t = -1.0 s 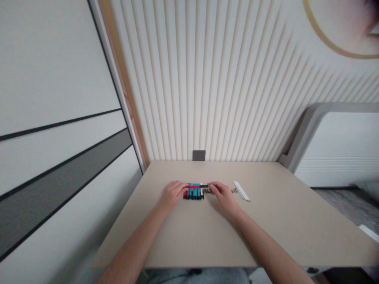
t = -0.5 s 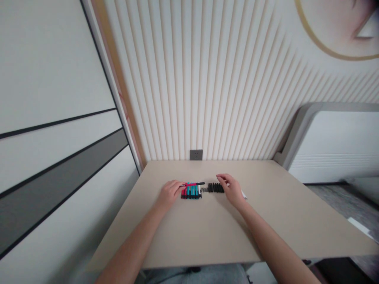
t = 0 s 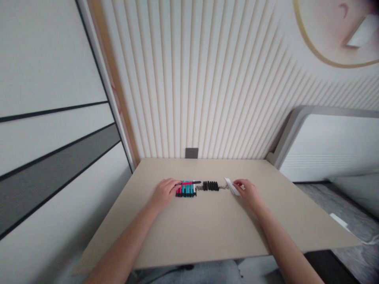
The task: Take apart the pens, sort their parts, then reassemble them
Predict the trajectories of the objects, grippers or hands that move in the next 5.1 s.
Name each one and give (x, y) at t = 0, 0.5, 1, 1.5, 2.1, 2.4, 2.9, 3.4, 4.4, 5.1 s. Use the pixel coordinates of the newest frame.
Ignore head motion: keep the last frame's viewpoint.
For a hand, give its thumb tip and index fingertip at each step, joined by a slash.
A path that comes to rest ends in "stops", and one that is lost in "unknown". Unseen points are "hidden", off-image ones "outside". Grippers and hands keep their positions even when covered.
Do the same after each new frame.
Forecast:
red pen barrel with black end: (187, 183) (187, 184) (187, 185) (187, 188) (190, 189) (190, 192) (190, 193) (183, 183) (179, 179) (191, 198)
black pen grip section: (197, 182) (197, 183) (198, 185) (197, 189) (200, 189) (201, 192) (204, 192) (207, 193) (203, 200) (200, 200)
white pen refill: hidden hidden hidden hidden hidden hidden hidden (196, 188) (188, 203) (187, 204)
left hand: (180, 187)/(181, 185) (180, 187)/(182, 186) (181, 188)/(182, 187) (182, 190)/(182, 188) (183, 192)/(184, 189) (184, 194)/(186, 191) (184, 194)/(185, 192) (177, 185)/(179, 183) (174, 182)/(176, 180) (186, 199)/(188, 197)
right hand: (235, 186)/(233, 186) (230, 190)/(227, 184) (227, 188)/(226, 185) (198, 186)/(200, 195) (200, 193)/(197, 188) (199, 195)/(196, 195) (199, 194)/(196, 197) (203, 193)/(202, 195) (200, 201)/(196, 203) (196, 201)/(192, 201)

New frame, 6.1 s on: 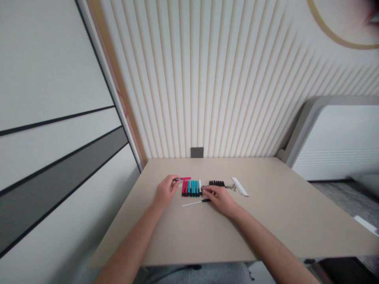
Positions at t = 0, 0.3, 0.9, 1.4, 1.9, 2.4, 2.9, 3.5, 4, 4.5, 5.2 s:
red pen barrel with black end: (184, 179) (174, 174) (179, 177) (189, 185) stops
left hand: (179, 182)/(180, 179) (170, 177)/(171, 174) (178, 181)/(177, 179) (190, 194)/(189, 191) (193, 201)/(193, 188) (189, 198)/(191, 188) (189, 199)/(192, 189) (190, 199)/(192, 190) (190, 195)/(192, 186) (195, 200)/(198, 199) (168, 182)/(168, 184)
right hand: (205, 193)/(201, 192) (205, 193)/(202, 193) (206, 193)/(202, 192) (205, 194)/(201, 194) (205, 195)/(201, 195) (205, 196)/(201, 195) (203, 197)/(201, 196) (203, 196)/(200, 197) (204, 195)/(200, 195) (198, 199)/(195, 194) (206, 200)/(205, 201)

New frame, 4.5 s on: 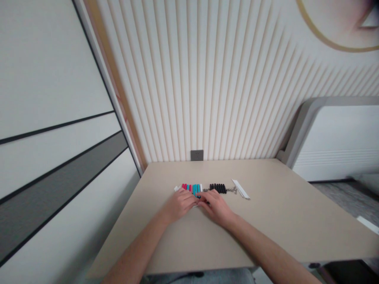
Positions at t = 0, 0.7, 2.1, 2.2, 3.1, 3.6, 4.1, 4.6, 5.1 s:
white pen refill: (193, 207) (193, 207) (189, 188) (191, 190) (244, 180) (243, 187) (245, 187) (245, 188) (244, 190)
left hand: (196, 205)/(198, 203) (168, 186)/(168, 188) (182, 191)/(182, 193) (184, 192)/(184, 195) (202, 204)/(207, 201) (206, 209)/(207, 208) (204, 206)/(205, 205) (199, 201)/(200, 199) (197, 201)/(200, 199)
right hand: (199, 203)/(195, 198) (206, 204)/(205, 205) (206, 202)/(204, 205) (204, 205)/(201, 204) (250, 190)/(249, 193) (252, 194)/(251, 196) (251, 194)/(250, 196) (227, 192)/(224, 191) (204, 203)/(199, 200)

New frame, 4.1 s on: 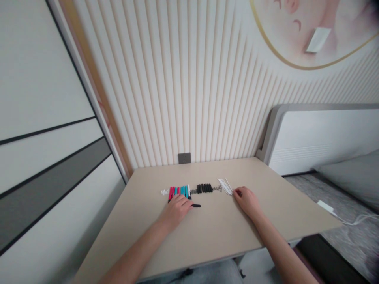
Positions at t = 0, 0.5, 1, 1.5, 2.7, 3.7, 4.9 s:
black pen grip section: (196, 205) (191, 200) (187, 201) (193, 197) (193, 202) (194, 203) (203, 189)
left hand: (192, 208)/(193, 206) (187, 203)/(188, 201) (185, 203)/(188, 201) (184, 203)/(187, 202) (189, 201)/(191, 194) (189, 201)/(193, 199) (202, 194)/(203, 188)
right hand: (235, 192)/(234, 194) (213, 191)/(210, 191) (192, 204)/(186, 202) (196, 198)/(191, 196) (194, 198)/(193, 200) (193, 194)/(193, 199) (206, 188)/(202, 186)

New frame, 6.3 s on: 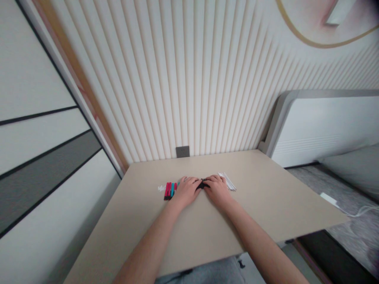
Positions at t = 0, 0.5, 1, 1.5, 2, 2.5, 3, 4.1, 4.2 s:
left hand: (201, 188)/(203, 182) (200, 188)/(202, 183) (202, 188)/(203, 182) (192, 182)/(193, 176) (146, 188)/(148, 184) (155, 189)/(158, 186) (159, 192)/(162, 187) stops
right hand: (206, 186)/(202, 183) (206, 186)/(202, 184) (211, 182)/(207, 178) (220, 174)/(216, 171) (217, 178)/(213, 175) (217, 177)/(213, 175) (215, 178)/(211, 176) (212, 181)/(207, 179) (210, 184)/(205, 183)

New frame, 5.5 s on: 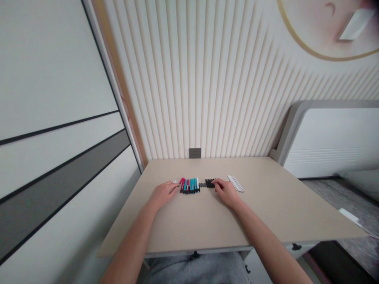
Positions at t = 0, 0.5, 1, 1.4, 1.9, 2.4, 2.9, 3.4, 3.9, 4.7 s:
second red pen barrel with black end: (179, 184) (178, 182) (188, 184) (187, 205) (187, 202) (192, 204) (190, 203) (190, 203) (190, 202) (195, 203)
left hand: (177, 188)/(181, 186) (175, 185)/(179, 184) (181, 184)/(183, 185) (193, 195)/(194, 197) (186, 204)/(180, 204) (189, 206)/(189, 207) (169, 184)/(175, 180) (170, 184)/(174, 184) (169, 184)/(173, 182) (197, 199)/(201, 193)
right hand: (217, 185)/(211, 184) (216, 186)/(211, 185) (210, 188)/(206, 182) (199, 200)/(197, 194) (201, 198)/(200, 197) (199, 204)/(197, 203) (200, 203)/(199, 204) (200, 204)/(199, 204) (200, 203)/(198, 203) (200, 200)/(198, 200)

